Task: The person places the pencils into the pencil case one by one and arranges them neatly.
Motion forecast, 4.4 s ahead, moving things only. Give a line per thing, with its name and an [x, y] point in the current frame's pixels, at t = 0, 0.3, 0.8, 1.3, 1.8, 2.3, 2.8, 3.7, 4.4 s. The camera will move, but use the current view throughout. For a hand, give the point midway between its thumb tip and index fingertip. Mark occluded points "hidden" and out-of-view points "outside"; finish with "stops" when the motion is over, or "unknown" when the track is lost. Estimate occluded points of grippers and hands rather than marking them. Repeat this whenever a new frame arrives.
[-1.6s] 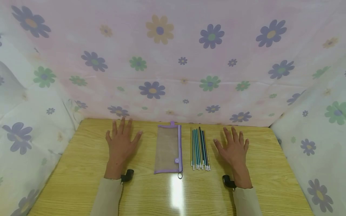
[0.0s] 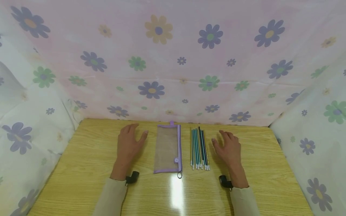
left hand: [139, 129] [144, 130] [153, 133] [162, 137] [172, 141] [176, 143] [175, 143] [178, 147] [179, 146]
right hand: [213, 135] [211, 136] [208, 141] [206, 144] [204, 146] [204, 148] [206, 153] [206, 153] [202, 151]

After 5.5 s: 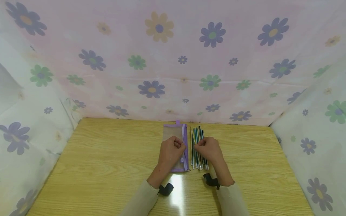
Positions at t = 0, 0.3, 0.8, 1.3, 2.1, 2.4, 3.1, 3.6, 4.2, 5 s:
yellow striped pencil: [196, 148] [192, 146] [190, 146] [186, 147] [184, 147] [183, 147] hidden hidden hidden hidden
right hand: [194, 147] [190, 146] [187, 146] [184, 146] [181, 145] [181, 145] [188, 142] [196, 140] [203, 142] [203, 146]

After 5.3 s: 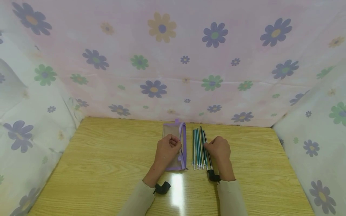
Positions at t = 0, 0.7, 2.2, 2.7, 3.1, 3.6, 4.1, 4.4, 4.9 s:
dark blue striped pencil: [208, 149] [210, 149] [192, 148] [188, 147] [186, 147] [186, 147] [186, 147] hidden hidden
right hand: [203, 148] [205, 147] [188, 141] [184, 140] [183, 139] [183, 139] [184, 138] [182, 139] [186, 138]

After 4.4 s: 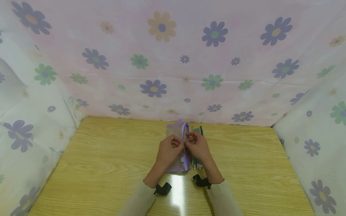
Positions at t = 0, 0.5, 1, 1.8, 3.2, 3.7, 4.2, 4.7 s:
teal pencil: hidden hidden hidden [205, 150] [210, 148] [208, 149] [201, 150] [194, 149]
right hand: [182, 138] [186, 137] [193, 135] [200, 137] [207, 147] [203, 146] [197, 141] [190, 140]

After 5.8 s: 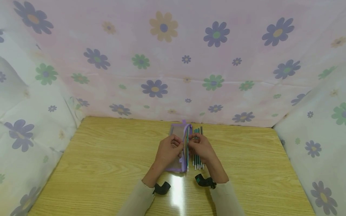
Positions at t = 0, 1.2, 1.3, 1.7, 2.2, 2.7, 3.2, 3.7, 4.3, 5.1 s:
right hand: [185, 140] [184, 140] [184, 140] [189, 138] [195, 138] [201, 140] [201, 142] [201, 143] [205, 149] [206, 147]

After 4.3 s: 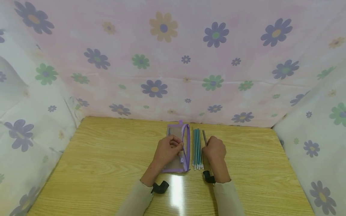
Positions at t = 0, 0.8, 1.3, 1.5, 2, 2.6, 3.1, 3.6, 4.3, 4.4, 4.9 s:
black striped pencil: [207, 148] [209, 148] [206, 146] [204, 144] [197, 142] [190, 145] [186, 146] [184, 145] [184, 147] [184, 147] hidden
right hand: [205, 149] [206, 147] [202, 141] [199, 138] [195, 136] [188, 140] [184, 141] [182, 142] [181, 143] [181, 143] [187, 140]

